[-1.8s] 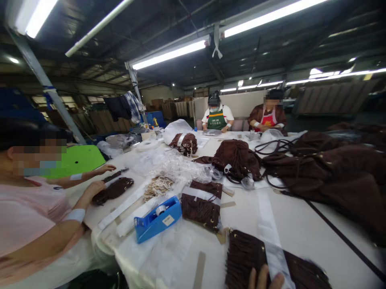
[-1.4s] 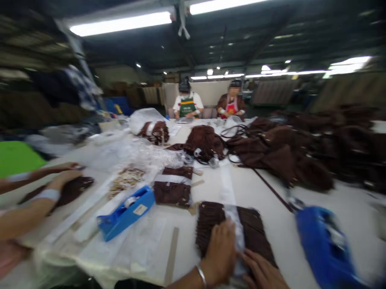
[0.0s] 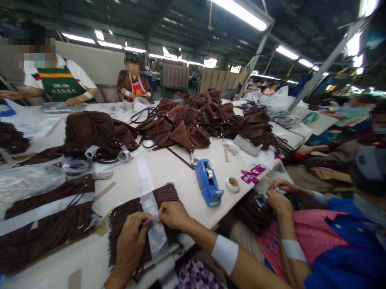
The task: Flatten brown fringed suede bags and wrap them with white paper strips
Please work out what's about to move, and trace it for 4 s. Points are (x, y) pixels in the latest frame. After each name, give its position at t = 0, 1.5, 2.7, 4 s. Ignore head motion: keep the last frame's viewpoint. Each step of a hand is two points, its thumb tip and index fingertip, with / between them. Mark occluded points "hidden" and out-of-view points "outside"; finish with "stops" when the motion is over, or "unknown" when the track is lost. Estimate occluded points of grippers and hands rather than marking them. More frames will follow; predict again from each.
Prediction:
white paper strip: (154, 225) (159, 237) (158, 229) (155, 220)
left hand: (153, 222)/(152, 221) (159, 246)/(162, 237) (153, 250)/(159, 247) (154, 240)/(155, 226)
right hand: (161, 219)/(162, 218) outside (158, 221)/(159, 221) (158, 215)/(160, 215)

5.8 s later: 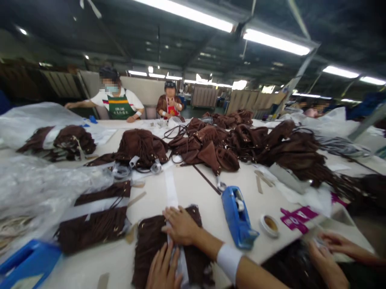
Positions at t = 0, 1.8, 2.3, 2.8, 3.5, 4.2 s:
white paper strip: (177, 250) (172, 234) (177, 243) (177, 246) stops
right hand: (164, 233)/(163, 215) (180, 252)/(179, 234) outside/(203, 257) (272, 239)/(268, 241) (183, 245)/(182, 238) (195, 240)/(194, 241)

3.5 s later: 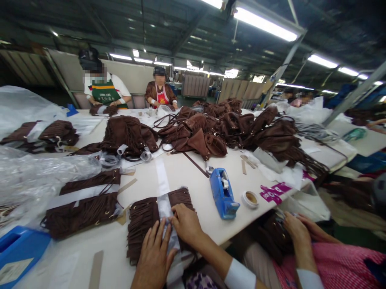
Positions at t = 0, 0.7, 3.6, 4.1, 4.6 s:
right hand: (173, 216)/(172, 211) (184, 212)/(183, 212) unknown

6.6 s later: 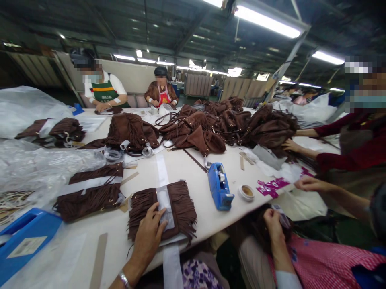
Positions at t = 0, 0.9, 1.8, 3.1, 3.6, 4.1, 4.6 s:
white paper strip: (166, 209) (164, 205) (162, 205) (164, 200) (165, 202) (165, 202) (165, 207)
left hand: (163, 220)/(165, 211) (162, 215)/(165, 206) (160, 214)/(164, 202) (164, 206)/(162, 202) (164, 207)/(163, 203) (167, 208)/(165, 203) (166, 218)/(165, 211)
right hand: (273, 220)/(263, 229) (278, 222)/(260, 231) (230, 237)/(220, 243) (202, 244)/(197, 246) (167, 249)/(164, 233) (168, 242)/(166, 232) (170, 238)/(169, 228)

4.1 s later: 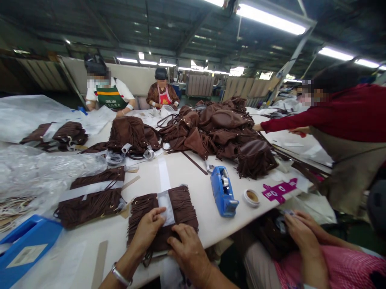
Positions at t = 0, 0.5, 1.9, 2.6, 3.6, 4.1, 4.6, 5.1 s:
white paper strip: (166, 210) (167, 214) (165, 224) (164, 224) (164, 234) (162, 239) (163, 228) (162, 220)
left hand: (168, 216)/(167, 210) (167, 227)/(167, 218) (165, 249)/(169, 237) (164, 252)/(165, 245) (164, 253)/(168, 246) (158, 255)/(167, 247) (159, 256)/(160, 243) (161, 243)/(160, 234)
right hand: (169, 252)/(168, 242) (171, 248)/(171, 237) (177, 250)/(170, 242) (174, 249)/(168, 244) (201, 285)/outside (162, 234)/(157, 235) (165, 216)/(164, 212) (163, 209)/(164, 203)

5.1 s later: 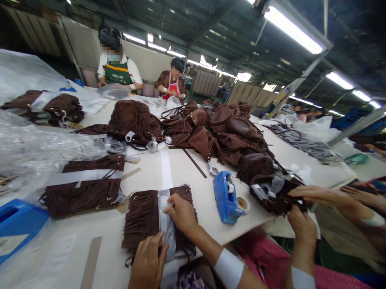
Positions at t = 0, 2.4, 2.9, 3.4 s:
right hand: (167, 208)/(169, 203) (245, 214)/(244, 221) (241, 215)/(237, 218) (175, 218)/(178, 219)

